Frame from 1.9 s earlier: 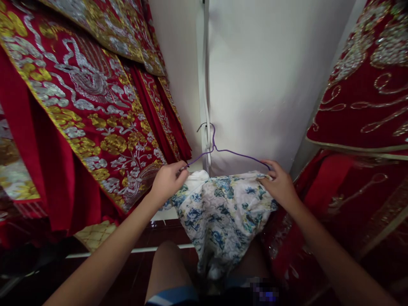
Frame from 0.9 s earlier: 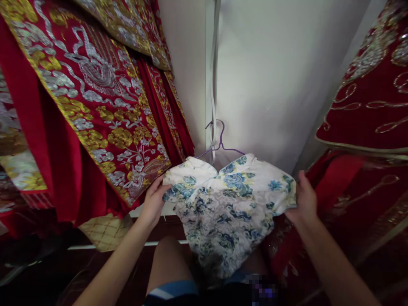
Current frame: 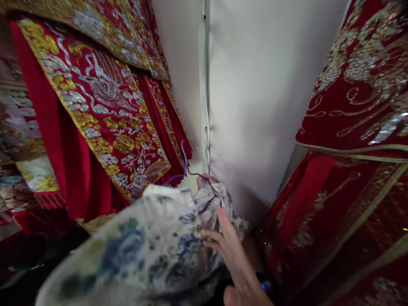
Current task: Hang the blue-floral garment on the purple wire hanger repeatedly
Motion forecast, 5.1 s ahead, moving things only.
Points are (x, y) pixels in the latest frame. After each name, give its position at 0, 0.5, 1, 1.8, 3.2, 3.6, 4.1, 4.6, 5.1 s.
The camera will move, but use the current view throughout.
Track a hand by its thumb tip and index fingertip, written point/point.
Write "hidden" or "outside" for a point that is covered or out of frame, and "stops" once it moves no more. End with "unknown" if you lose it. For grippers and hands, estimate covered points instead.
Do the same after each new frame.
white blue-floral garment: (166, 242) (185, 225) (196, 214) (209, 205) (191, 204) (220, 204) (219, 218) (211, 268) (225, 237)
right hand: (224, 252)/(218, 208) (228, 245)/(218, 229) (219, 232)/(218, 241) (209, 236)/(211, 252) (209, 208)/(211, 218) (217, 230)/(219, 242) (225, 234)/(228, 242) (207, 252)/(204, 249) (234, 205)/(234, 199)

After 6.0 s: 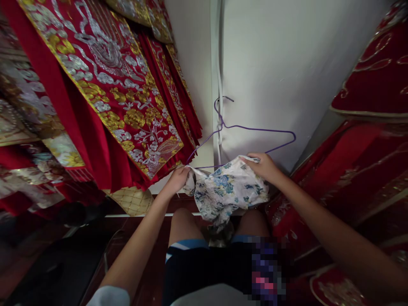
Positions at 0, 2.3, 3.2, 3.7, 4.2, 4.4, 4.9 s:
white blue-floral garment: (226, 189) (219, 188) (240, 255) (154, 240) (224, 184) (217, 179) (217, 185)
purple wire hanger: (223, 138) (196, 142) (194, 208) (166, 182) (239, 128) (223, 126) (222, 135)
left hand: (189, 165)/(188, 174) (176, 163)/(178, 161) (187, 183)/(194, 199) (174, 149)/(196, 172) (182, 171)/(199, 172) (196, 184)/(195, 178) (202, 197)/(199, 192)
right hand: (241, 158)/(245, 165) (289, 120)/(270, 124) outside/(285, 268) (223, 184)/(221, 189) (292, 149)/(288, 155) (278, 139)/(275, 144) (262, 144)/(257, 139)

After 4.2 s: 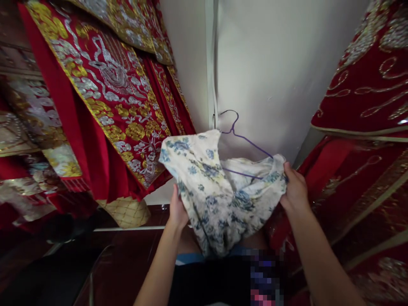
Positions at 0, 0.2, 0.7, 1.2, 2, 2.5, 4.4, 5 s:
white blue-floral garment: (220, 194) (214, 189) (214, 194) (214, 190) (210, 189) (214, 186) (227, 214) (238, 214)
purple wire hanger: (232, 142) (218, 139) (218, 148) stops
left hand: (180, 181)/(196, 181) (193, 193)/(192, 188) (198, 207)/(196, 201) (207, 208)/(202, 202) (201, 215)/(191, 207) (220, 212)/(221, 216) (214, 198)/(215, 207) (219, 224)/(206, 228)
right hand: (282, 160)/(279, 166) (269, 151)/(267, 155) (255, 155)/(251, 150) (228, 154)/(220, 147) (230, 200)/(230, 212) (221, 187)/(220, 193) (238, 220)/(238, 216) (241, 182)/(242, 182)

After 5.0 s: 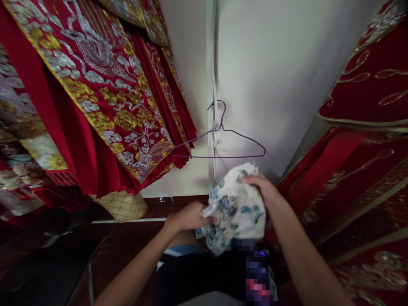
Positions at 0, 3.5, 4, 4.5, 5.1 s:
white blue-floral garment: (236, 209) hidden (203, 183) (202, 185) (209, 181)
purple wire hanger: (219, 138) hidden (210, 135) stops
right hand: (241, 176)/(241, 176) (244, 221)/(229, 220) (219, 200)/(219, 202) (218, 201)/(221, 209) (215, 196)/(218, 203)

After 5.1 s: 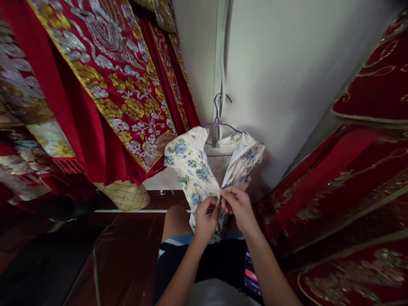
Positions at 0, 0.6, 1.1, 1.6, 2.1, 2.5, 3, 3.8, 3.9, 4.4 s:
white blue-floral garment: (214, 174) (211, 172) (214, 176) (218, 177) (225, 205) (221, 225) (228, 209) (210, 190) (212, 190) (213, 184)
left hand: (220, 205)/(221, 209) (215, 194)/(216, 188) (207, 128)/(208, 134) unknown
right hand: (220, 189)/(221, 196) (221, 140)/(222, 144) (215, 153)/(217, 157) (218, 186)/(221, 190) (235, 208)/(238, 213) (226, 199)/(215, 203) (227, 179)/(225, 180) (226, 152)/(231, 161) (230, 154)/(235, 162) (229, 158)/(233, 168)

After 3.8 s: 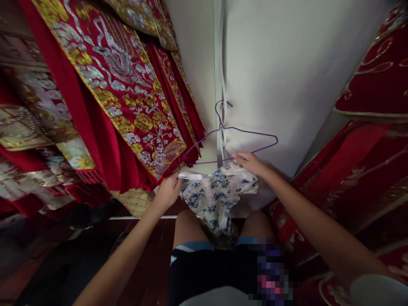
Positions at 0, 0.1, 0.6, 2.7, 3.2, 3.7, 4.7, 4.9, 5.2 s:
white blue-floral garment: (218, 194) (220, 193) (220, 187) (209, 185) (177, 228) (230, 181) (213, 177) (212, 179) (220, 177)
purple wire hanger: (222, 138) (222, 138) (227, 137) (183, 152) (178, 178) (241, 121) (227, 134) stops
left hand: (182, 177)/(182, 182) (183, 173)/(185, 176) (195, 149)/(203, 141) (186, 133)/(188, 147) (206, 143)/(208, 156) (183, 169)/(197, 170) (221, 212)/(218, 204) (214, 209)/(212, 204) (218, 211)/(210, 205)
right hand: (231, 155)/(237, 164) (235, 157)/(241, 165) (234, 162)/(240, 171) (241, 228)/(219, 211) (244, 169)/(245, 177) (304, 139)/(298, 139) (228, 194)/(230, 204) (233, 196)/(235, 206) (231, 205)/(230, 213)

